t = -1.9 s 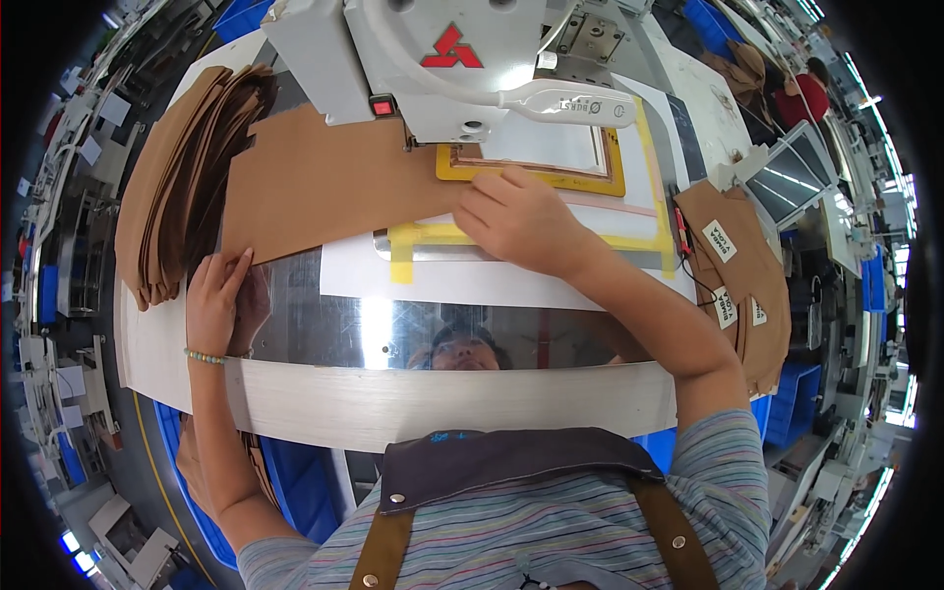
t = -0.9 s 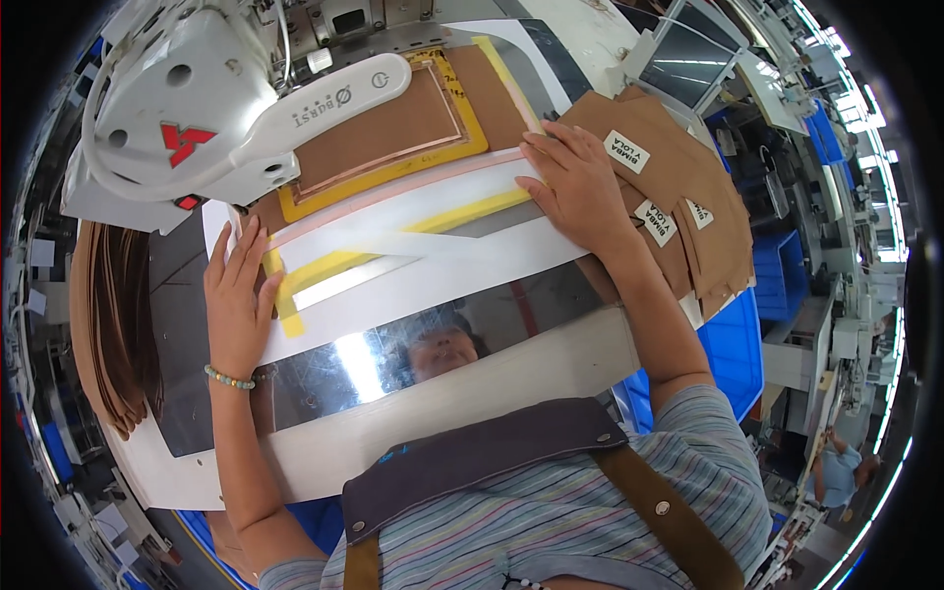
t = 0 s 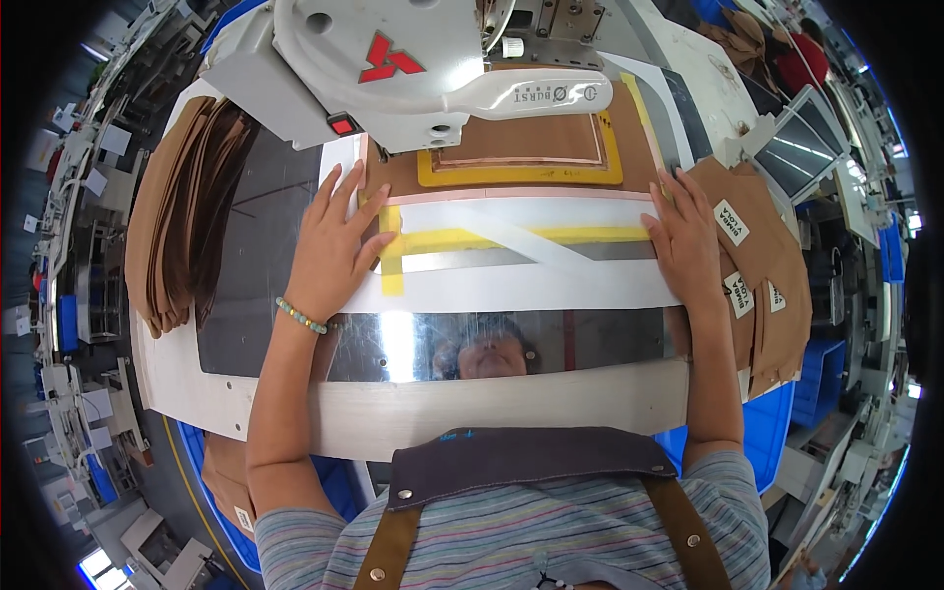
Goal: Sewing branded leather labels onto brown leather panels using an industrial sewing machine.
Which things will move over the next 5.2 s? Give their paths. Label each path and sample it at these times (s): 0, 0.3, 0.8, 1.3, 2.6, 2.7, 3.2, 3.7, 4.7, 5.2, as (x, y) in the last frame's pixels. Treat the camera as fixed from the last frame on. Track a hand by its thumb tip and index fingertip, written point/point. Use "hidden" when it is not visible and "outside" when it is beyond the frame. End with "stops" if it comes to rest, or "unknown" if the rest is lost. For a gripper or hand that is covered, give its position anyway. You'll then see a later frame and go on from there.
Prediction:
large brown leather panel: (513, 143) (527, 139) (572, 134) stops
small brown piece with brand label: (733, 218) (733, 218) (722, 214) (574, 124) (494, 120) (509, 125) (514, 123) stops
left hand: (383, 233)/(384, 186) (377, 233)/(383, 188) (361, 224)/(362, 175) (369, 177)/(373, 145) (354, 147)/(360, 122) (387, 145)/(399, 119) (415, 132)/(437, 115) (420, 129)/(434, 108) (409, 132)/(422, 110) (389, 152)/(395, 110)
right hand: (648, 217)/(658, 189) (649, 220)/(659, 193) (734, 213)/(744, 213) (585, 114)/(576, 100) (465, 170)/(434, 166) (471, 172)/(441, 167) (467, 169)/(439, 165) (475, 163)/(442, 164) (483, 162)/(449, 162) (480, 157)/(449, 161)

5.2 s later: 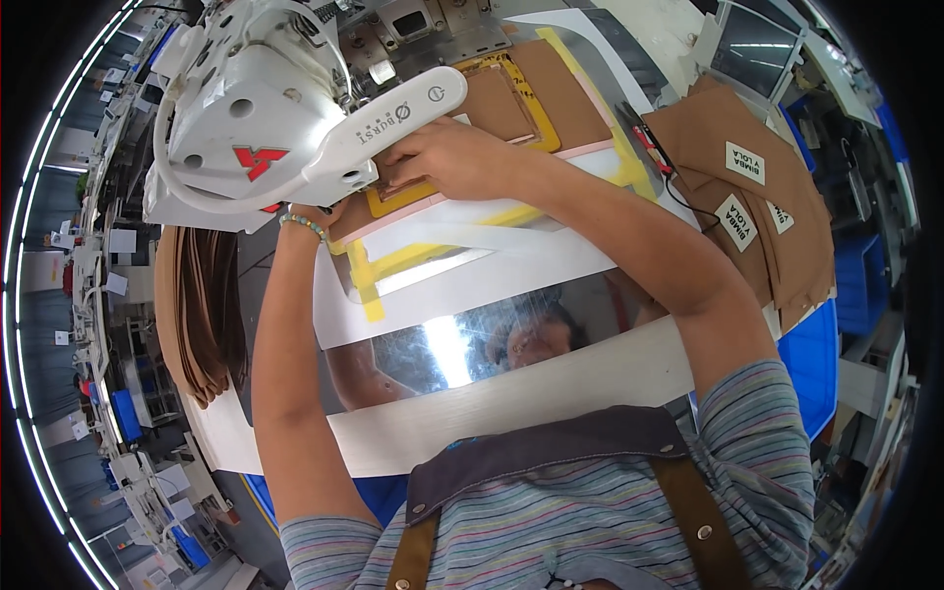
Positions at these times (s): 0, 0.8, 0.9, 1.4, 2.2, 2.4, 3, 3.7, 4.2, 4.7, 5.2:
small brown piece with brand label: (454, 121) (447, 139) (438, 141) (451, 184) (465, 199) (469, 199) (460, 204) (426, 217) stops
left hand: (350, 192)/(341, 152) (343, 180)/(346, 163) (338, 189)/(341, 171) (328, 240)/(324, 215) (398, 264)/(408, 222) (415, 261)/(422, 215) (408, 242)/(398, 215) (273, 202)/(228, 207) (429, 247)/(420, 212) (417, 227)/(414, 217) (436, 229)/(428, 190)
right hand: (418, 173)/(391, 187) (407, 151)/(383, 153) (403, 152)/(377, 155) (417, 171)/(392, 184) (548, 176)/(519, 149) (549, 174)/(522, 148) (537, 177)/(516, 149) (503, 187)/(483, 162) (501, 163)/(488, 139) (454, 138)/(452, 136) (460, 149)/(477, 148)

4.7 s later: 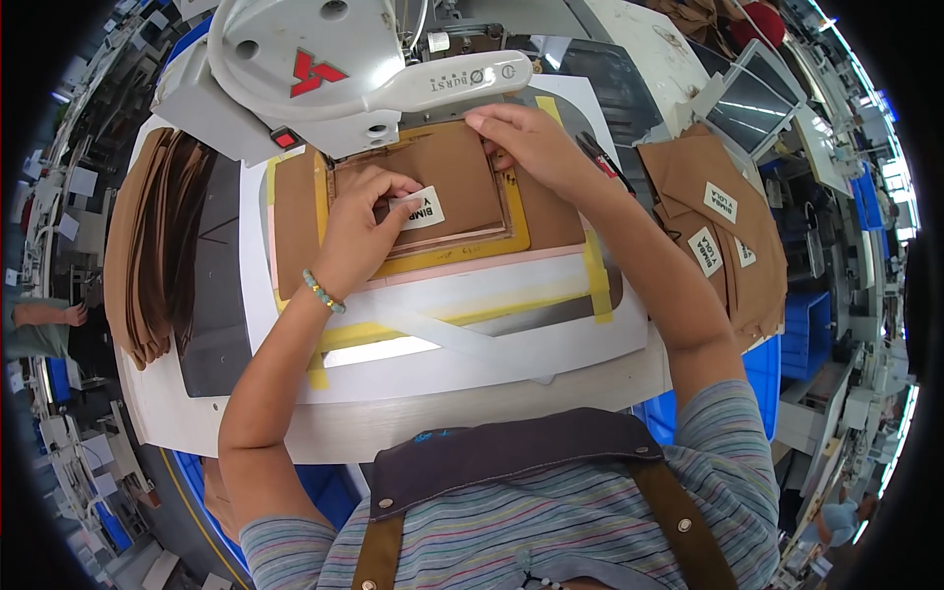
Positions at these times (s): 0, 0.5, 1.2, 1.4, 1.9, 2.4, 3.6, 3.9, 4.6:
small brown piece with brand label: (419, 195) (419, 194) (415, 195) (419, 196) (416, 199) (409, 199) (332, 220) (329, 219) (322, 213)
left hand: (413, 205)/(412, 194) (430, 211)/(432, 171) (448, 220)/(452, 171) (430, 233)/(432, 184) (422, 240)/(422, 189) (427, 240)/(425, 190) (383, 236)/(384, 190) (348, 262)/(357, 219) (377, 280)/(392, 233)
right hand: (472, 128)/(465, 128) (470, 141)/(484, 144) (501, 186)/(483, 164) (504, 187)/(483, 161) (505, 186)/(483, 157) (494, 188)/(474, 160) (472, 210)/(454, 189) (443, 255)/(415, 238) (432, 265)/(403, 247)

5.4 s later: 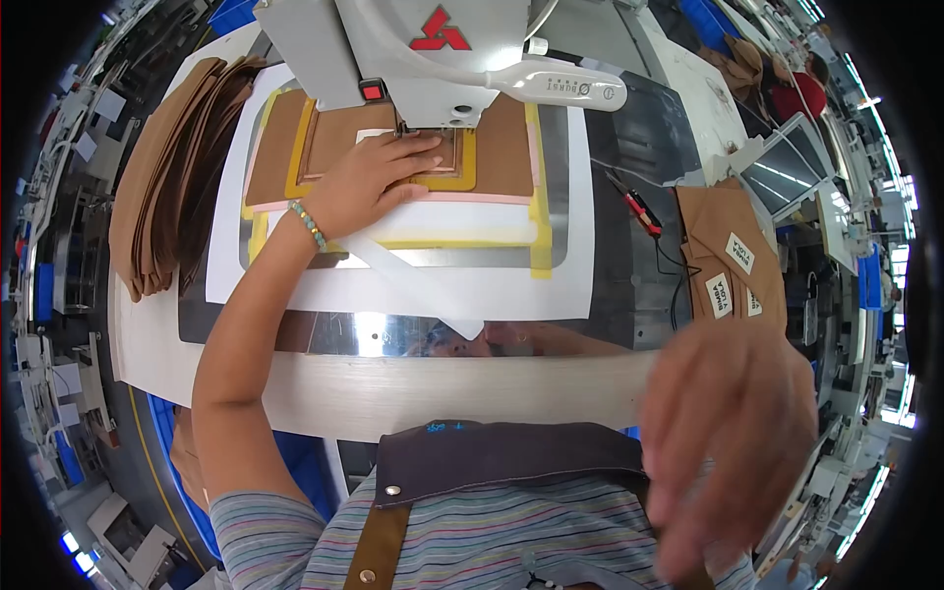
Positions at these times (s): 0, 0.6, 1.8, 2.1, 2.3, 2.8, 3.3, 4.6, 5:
large brown leather panel: (388, 145) (388, 145) (483, 131) (544, 134) (542, 132) (541, 130) (313, 157) (195, 412) (201, 461)
small brown piece with brand label: (379, 137) (534, 127) (534, 127) (534, 127) (534, 127) (534, 127) (327, 149) (197, 433) (200, 474)
translucent white strip: (413, 283) (413, 283) (512, 234) (566, 235) (563, 236) (573, 231) (583, 225) (593, 217) (585, 213)
left hand: (421, 191)/(439, 162) (350, 144)/(353, 119) (352, 138)/(337, 106) (402, 131)/(387, 104) (392, 133)/(382, 111) (399, 130)/(388, 110) (232, 190)/(222, 201) (173, 488)/(154, 489) (206, 524)/(190, 536)
right hand: (703, 457)/(666, 472) (669, 506)/(635, 506) (503, 239)/(508, 227) (538, 233)/(546, 223) (535, 237)/(540, 224) (539, 227)/(545, 214) (548, 233)/(557, 216) (564, 214)/(571, 211) (557, 214)/(568, 209)

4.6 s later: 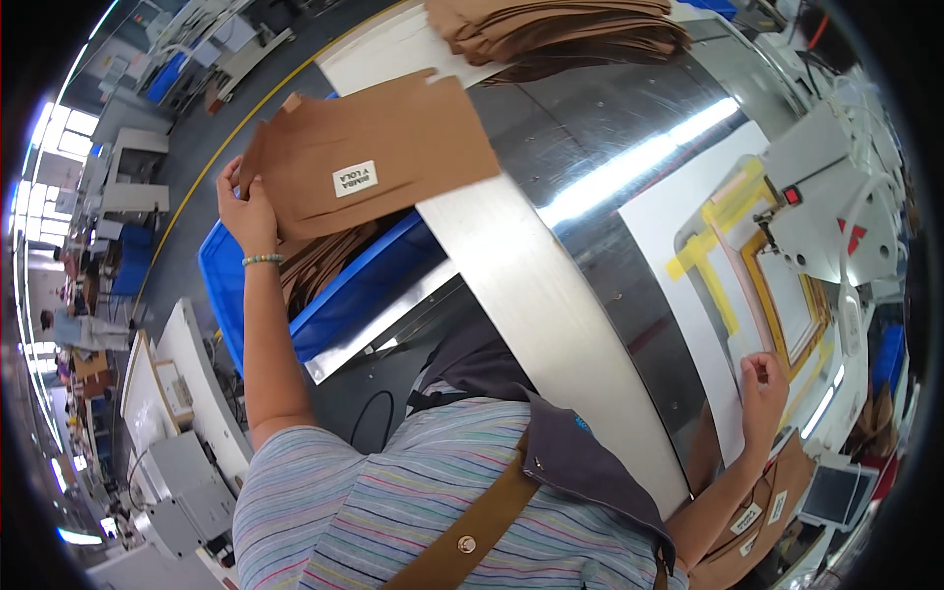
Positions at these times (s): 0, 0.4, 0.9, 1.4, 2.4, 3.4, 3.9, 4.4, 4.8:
large brown leather panel: (366, 159) (297, 194) (299, 201) (498, 199) stops
small brown piece with brand label: (354, 173) (287, 200) (277, 218) (265, 218) stops
translucent white strip: (752, 383) (751, 378) (757, 387) (765, 368) (764, 276) (767, 290) (768, 286) (764, 285) (774, 281)
translucent white strip: hidden hidden hidden hidden (728, 369) (710, 408) stops
left hand: (255, 180)/(239, 161) (231, 234)/(205, 226) (293, 249)/(270, 216) (574, 172)/(604, 146) (691, 389)/(732, 378) (705, 290)/(723, 242) stops
right hand: (748, 363)/(750, 367) (745, 359)/(751, 364) (752, 366)/(755, 366) (774, 344)/(770, 341) (766, 282)/(765, 277) (780, 311)/(784, 313) (780, 344)/(782, 339) (791, 342)/(786, 341) (762, 255)/(751, 256)

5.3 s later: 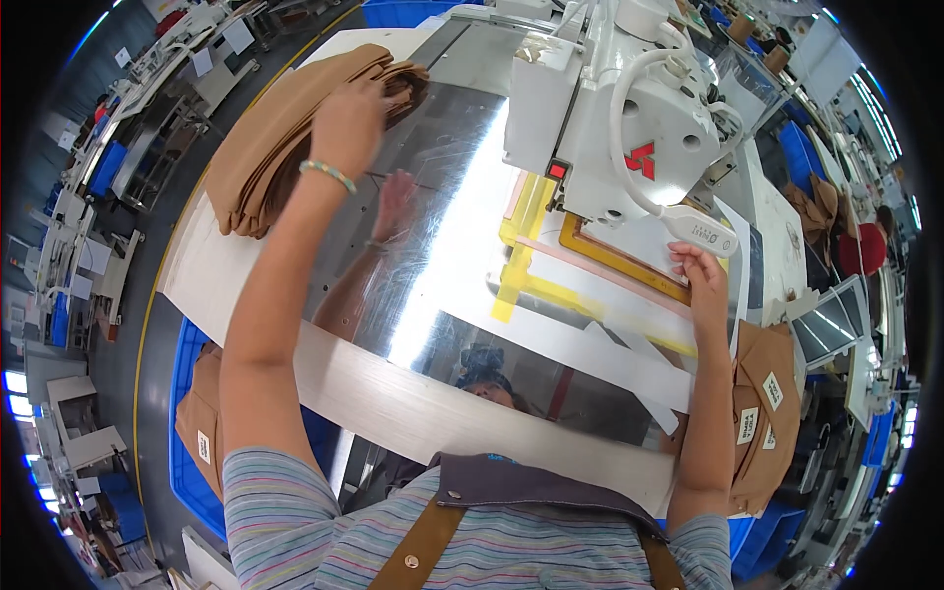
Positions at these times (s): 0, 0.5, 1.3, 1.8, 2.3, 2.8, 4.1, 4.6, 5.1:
large brown leather panel: (280, 125) (271, 112) (441, 218) (458, 211) (630, 239) (649, 248) stops
small brown piece with brand label: (771, 388) (771, 388) (771, 388) (771, 388) (771, 388) (771, 388) (771, 388) (786, 367) (642, 235)
left hand: (385, 110)/(377, 98) (289, 87)/(288, 89) (384, 280)/(396, 263) (314, 258)/(326, 243) (491, 233)/(523, 223) (493, 255)/(521, 220) (486, 246)/(510, 218) (471, 235)/(495, 197) (536, 227)/(543, 202)
right hand: (684, 260)/(672, 249) (673, 262)/(663, 255) (540, 305)/(537, 289) (546, 286)/(542, 280) (696, 324)/(697, 322) (695, 338)/(712, 315) (724, 341)/(736, 321) (787, 367)/(788, 371) (655, 230)/(648, 227)

